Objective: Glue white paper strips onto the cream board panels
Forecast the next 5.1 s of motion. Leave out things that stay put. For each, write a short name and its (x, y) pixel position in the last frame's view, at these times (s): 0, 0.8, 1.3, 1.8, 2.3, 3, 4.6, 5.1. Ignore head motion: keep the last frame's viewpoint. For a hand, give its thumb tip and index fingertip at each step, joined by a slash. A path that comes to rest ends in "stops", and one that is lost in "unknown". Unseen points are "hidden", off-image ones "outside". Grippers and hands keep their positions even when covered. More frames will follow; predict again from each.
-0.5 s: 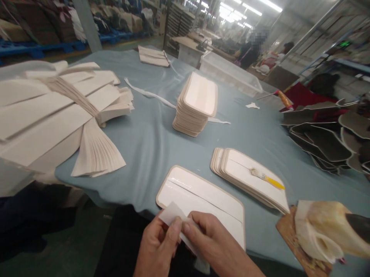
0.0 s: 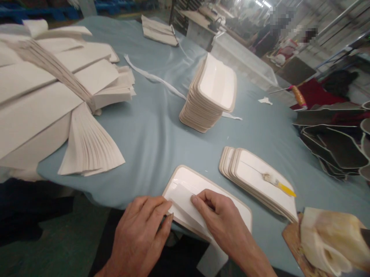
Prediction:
white paper strip: (199, 218) (200, 211) (203, 211) (202, 211) (203, 214) (213, 204) (224, 205) (223, 207)
left hand: (168, 214)/(173, 208) (165, 206)/(169, 202) (166, 202)/(170, 195) (163, 204)/(167, 196) (183, 213)/(179, 185) (182, 216)/(184, 184) unknown
right hand: (193, 195)/(200, 214) (187, 185)/(193, 201) (191, 184)/(198, 200) (190, 184)/(198, 198) (192, 186)/(200, 201) (240, 209)/(252, 226) (257, 220)/(262, 233) (251, 220)/(257, 230)

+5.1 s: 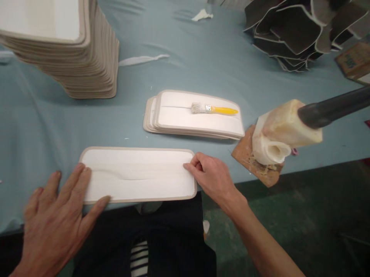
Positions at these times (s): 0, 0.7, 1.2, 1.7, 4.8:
white paper strip: (139, 171) (133, 176) (134, 175) (129, 169) (129, 169)
left hand: (103, 196)/(89, 168) (101, 202)/(79, 172) (94, 205)/(78, 174) (89, 204)/(67, 178) (220, 213)/(222, 177)
right hand: (188, 165)/(194, 171) (133, 216)/(147, 175) (161, 205)/(166, 172) (158, 204)/(166, 171) (253, 130)/(244, 123)

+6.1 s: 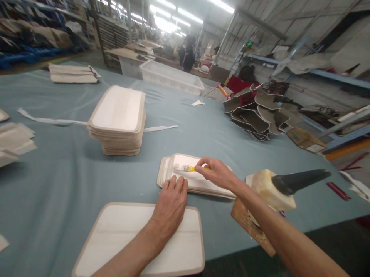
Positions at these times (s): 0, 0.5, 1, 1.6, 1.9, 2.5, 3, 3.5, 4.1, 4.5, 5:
yellow-handled glue brush: (192, 168) (193, 161) (212, 163) (249, 173) (249, 174) (346, 228) outside (307, 260) (279, 244) (275, 240) (271, 239)
left hand: (181, 193)/(186, 181) (181, 195)/(187, 181) (183, 195)/(187, 181) (191, 197)/(189, 180) (191, 194)/(188, 180) (191, 188)/(188, 181) (193, 185)/(187, 183) unknown
right hand: (197, 168)/(198, 171) (196, 154)/(200, 160) (213, 159)/(212, 165) (249, 168)/(247, 174) (250, 170)/(246, 174) (358, 222)/(342, 227) outside (331, 257)/(307, 260) (297, 238)/(279, 242) (292, 232)/(276, 237) (290, 234)/(274, 238)

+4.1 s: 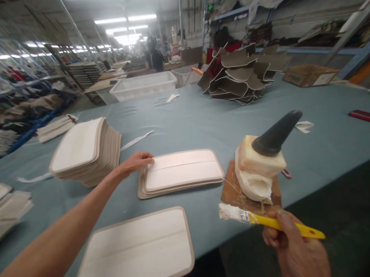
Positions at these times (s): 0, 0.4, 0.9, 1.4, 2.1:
cream board panel: (183, 168) (184, 169) (184, 171) (182, 162) (181, 153)
yellow-handled glue brush: (266, 221) (258, 218) (251, 220) (252, 222) (239, 205)
left hand: (156, 160)/(154, 161) (163, 177)/(158, 155) (162, 200)/(161, 163) (154, 182)/(160, 166) (150, 156)/(147, 157)
right hand: (278, 210)/(268, 218) (268, 206)/(261, 214) (263, 209)/(257, 217) (267, 212)/(257, 219) (250, 193)/(246, 199)

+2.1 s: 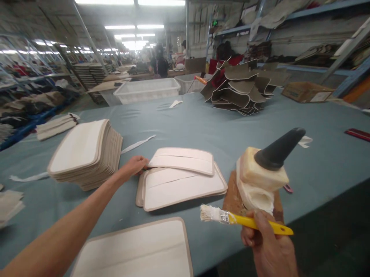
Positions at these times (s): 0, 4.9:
cream board panel: (182, 160) outside
yellow-handled glue brush: (243, 220) (185, 182)
left hand: (152, 162)/(149, 162) outside

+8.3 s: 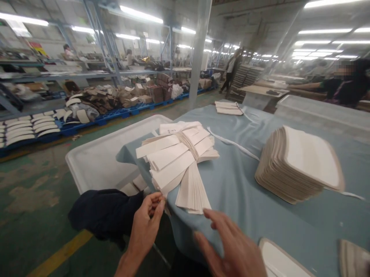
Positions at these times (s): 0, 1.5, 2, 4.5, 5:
white paper strip: hidden (167, 187) (173, 226) hidden outside
left hand: (163, 201)/(162, 197) (148, 191)/(154, 193) unknown
right hand: (193, 225)/(195, 206) (176, 193)/(176, 193) (186, 248)/(185, 250) unknown

